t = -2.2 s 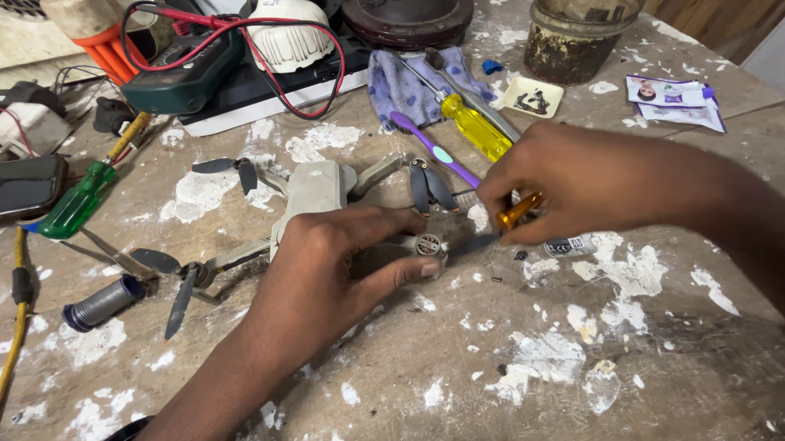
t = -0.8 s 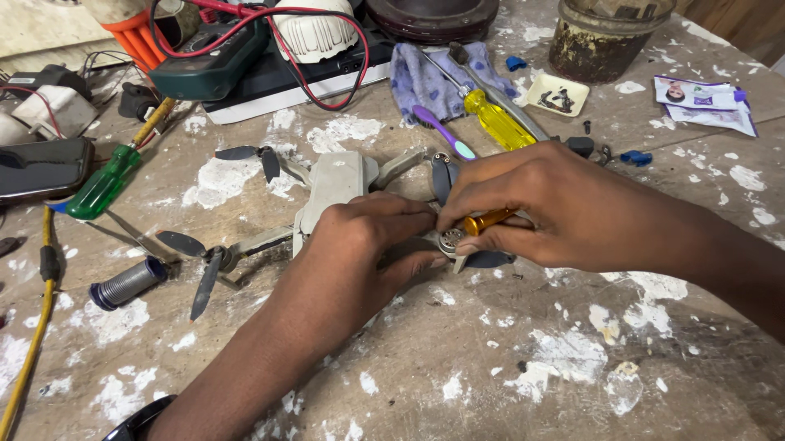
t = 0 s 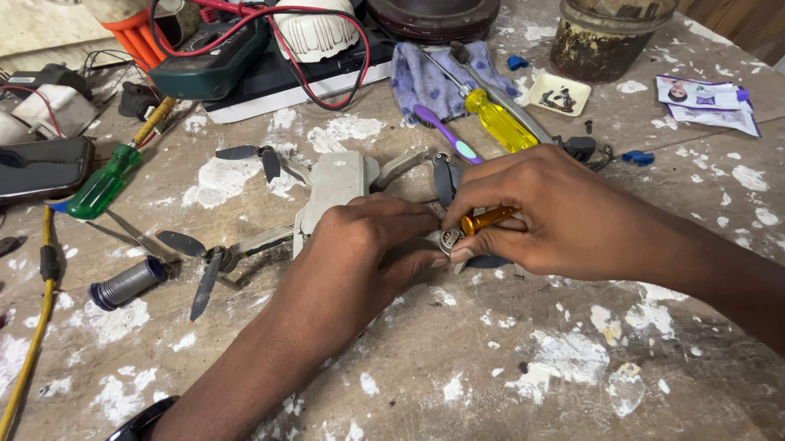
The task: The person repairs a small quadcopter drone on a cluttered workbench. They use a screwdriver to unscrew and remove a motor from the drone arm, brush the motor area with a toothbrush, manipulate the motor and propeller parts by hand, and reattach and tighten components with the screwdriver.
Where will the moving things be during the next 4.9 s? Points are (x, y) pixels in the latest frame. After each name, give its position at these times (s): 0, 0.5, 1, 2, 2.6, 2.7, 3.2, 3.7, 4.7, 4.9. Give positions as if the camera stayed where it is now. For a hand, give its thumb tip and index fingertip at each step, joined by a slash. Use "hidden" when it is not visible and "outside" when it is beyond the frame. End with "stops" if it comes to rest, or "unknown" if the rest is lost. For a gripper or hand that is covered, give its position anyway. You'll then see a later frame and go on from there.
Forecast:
orange precision screwdriver: (500, 214) (489, 223) (499, 238) (543, 179) (485, 307) (478, 315) (476, 318) (471, 313) (536, 285) (492, 309)
left hand: (435, 272)/(441, 231) (434, 268)/(434, 234) (438, 266)/(428, 240) (444, 256)/(450, 225) (436, 248)/(446, 224) (438, 247)/(448, 224) (440, 248)/(450, 226) (441, 248)/(448, 225) (436, 253)/(443, 234) (445, 249)/(447, 230)
right hand: (476, 246)/(455, 227) (492, 232)/(442, 217) (498, 221)/(442, 221) (547, 198)/(528, 198) (477, 399)/(482, 352) (459, 402)/(497, 357) (450, 399)/(504, 360) (462, 370)/(451, 351) (505, 285)/(532, 287) (469, 333)/(486, 319)

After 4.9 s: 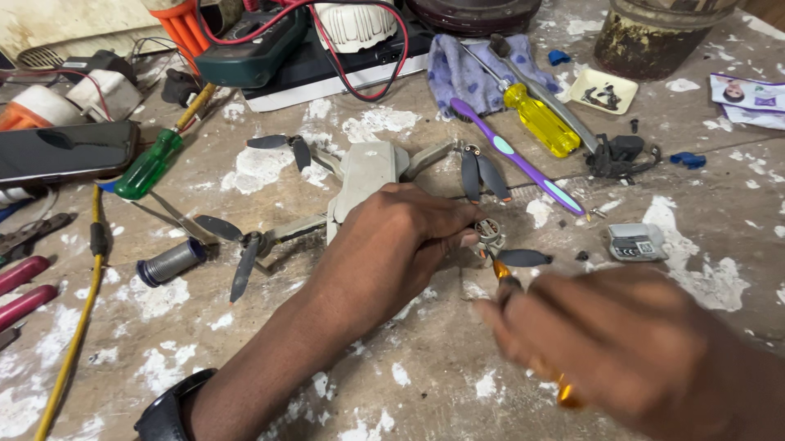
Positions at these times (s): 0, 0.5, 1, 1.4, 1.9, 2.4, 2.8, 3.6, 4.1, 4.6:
orange precision screwdriver: (521, 309) (496, 323) (586, 265) (517, 306) (514, 302) (490, 310) (492, 311) (638, 197) (583, 186) (569, 155)
left hand: (473, 246)/(476, 226) (476, 247)/(478, 221) (475, 248)/(474, 225) (479, 244)/(482, 224) (476, 248)/(478, 217) (474, 246)/(475, 222) (473, 246)/(473, 219) (471, 256)/(478, 212) (448, 262)/(468, 208) (445, 257)/(462, 208)
right hand: (496, 332)/(514, 319) (486, 373)/(496, 349) (541, 260)/(556, 275) (493, 330)/(508, 313) (493, 310)/(517, 313) (481, 372)/(466, 330) (499, 389)/(477, 340) (633, 143)/(611, 199) (578, 140)/(551, 191) (545, 142)/(525, 151)

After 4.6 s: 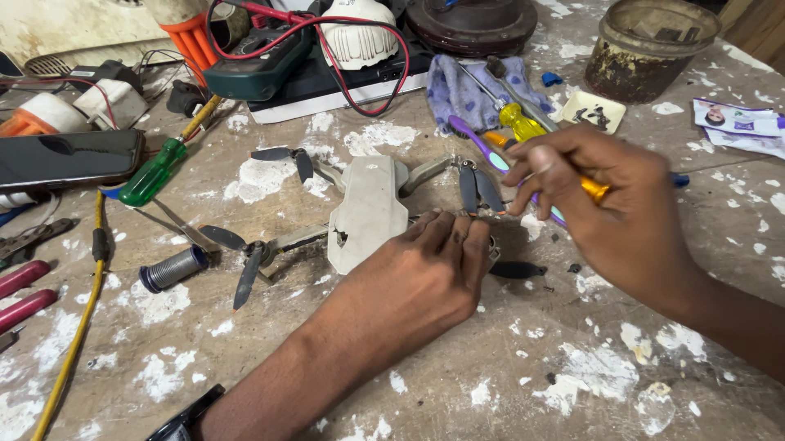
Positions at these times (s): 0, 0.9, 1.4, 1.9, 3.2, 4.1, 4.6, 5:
orange precision screwdriver: (562, 172) (367, 227) (355, 237) (363, 195) (371, 209) stops
purple toothbrush: (505, 168) (505, 168) (508, 173) (550, 102) (542, 218) (538, 213) (538, 220) (532, 222)
left hand: (441, 268)/(459, 220) (333, 107)/(367, 179) (452, 270)/(440, 236) (479, 307)/(507, 195) (457, 279)/(449, 244) (461, 282)/(445, 245) (457, 278)/(452, 241) (452, 286)/(449, 240)
right hand: (539, 159)/(520, 167) (543, 162)/(541, 150) (524, 205)/(537, 189) (591, 120)/(584, 97) (546, 223)/(593, 223) (546, 221)/(591, 215) (552, 228)/(599, 224) (539, 231)/(562, 213)

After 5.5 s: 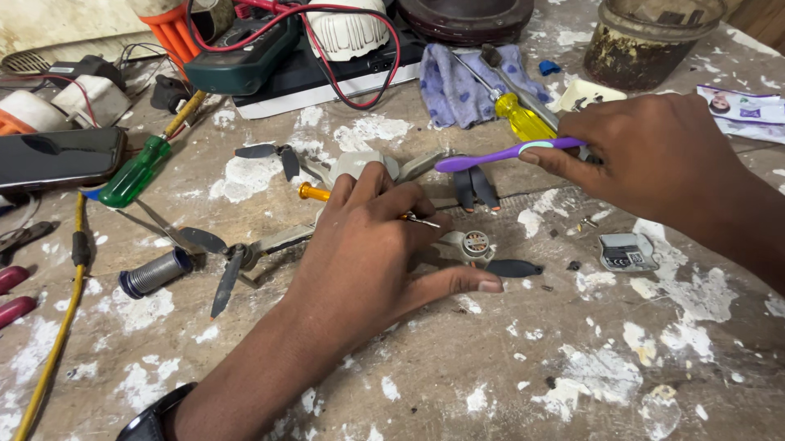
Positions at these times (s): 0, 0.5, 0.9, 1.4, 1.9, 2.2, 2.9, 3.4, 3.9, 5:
purple toothbrush: (527, 149) (521, 155) (519, 162) (524, 160) (534, 212) (548, 207) (529, 220) (514, 210) (515, 214) (534, 190)
left hand: (483, 305)/(436, 241) (479, 272)/(434, 253) (481, 274)/(438, 254) (446, 258)/(433, 251) (468, 277)/(445, 246) (464, 275)/(441, 244) (456, 277)/(433, 246) (456, 275)/(436, 248) (451, 280)/(434, 247) (456, 274)/(440, 229)
right hand: (538, 172)/(568, 139) (531, 174)/(564, 147) (528, 182)/(555, 153) (552, 171)/(569, 185) (557, 212)/(592, 214) (568, 214)/(585, 219) (549, 226)/(571, 237) (512, 227)/(506, 208) (498, 238)/(484, 220) (514, 223)/(519, 215)

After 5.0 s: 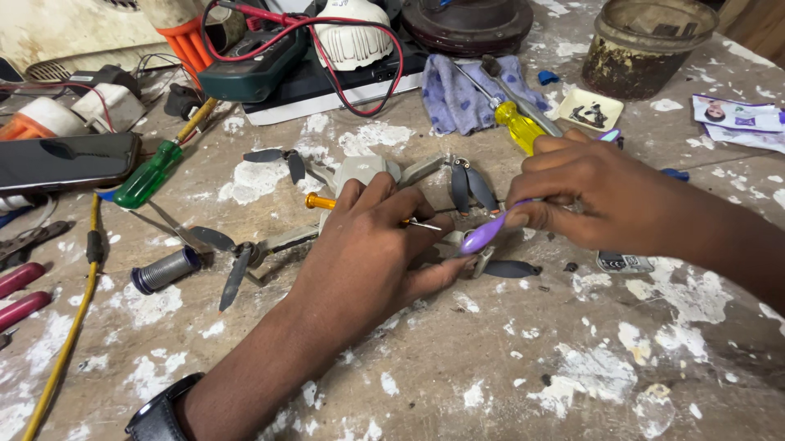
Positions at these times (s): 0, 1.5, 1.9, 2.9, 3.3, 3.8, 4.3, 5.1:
left hand: (457, 278)/(441, 234) (450, 275)/(430, 234) (448, 279)/(429, 239) (451, 278)/(434, 237) (454, 278)/(430, 244) (456, 277)/(434, 239) (454, 276)/(433, 241) (458, 276)/(438, 258)
right hand: (515, 228)/(519, 221) (511, 218)/(510, 210) (502, 224)/(503, 208) (506, 234)/(503, 216) (510, 227)/(508, 215) (515, 228)/(512, 221) (524, 225)/(515, 214) (522, 222)/(514, 205)

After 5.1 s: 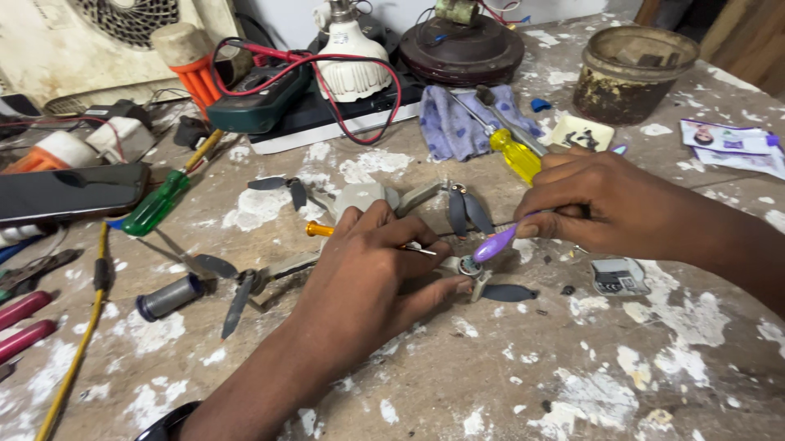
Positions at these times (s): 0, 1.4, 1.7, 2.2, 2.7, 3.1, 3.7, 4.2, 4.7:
purple toothbrush: (543, 211) (530, 218) (525, 224) (529, 224) (534, 216) (538, 208) (536, 219) (535, 220) (531, 205)
right hand: (521, 243)/(514, 226) (505, 252)/(501, 231) (505, 261)/(499, 238) (507, 262)/(499, 238) (514, 245)/(504, 230) (520, 238)/(510, 220) (519, 246)/(512, 237) (518, 252)/(511, 241) (508, 240)/(500, 222)

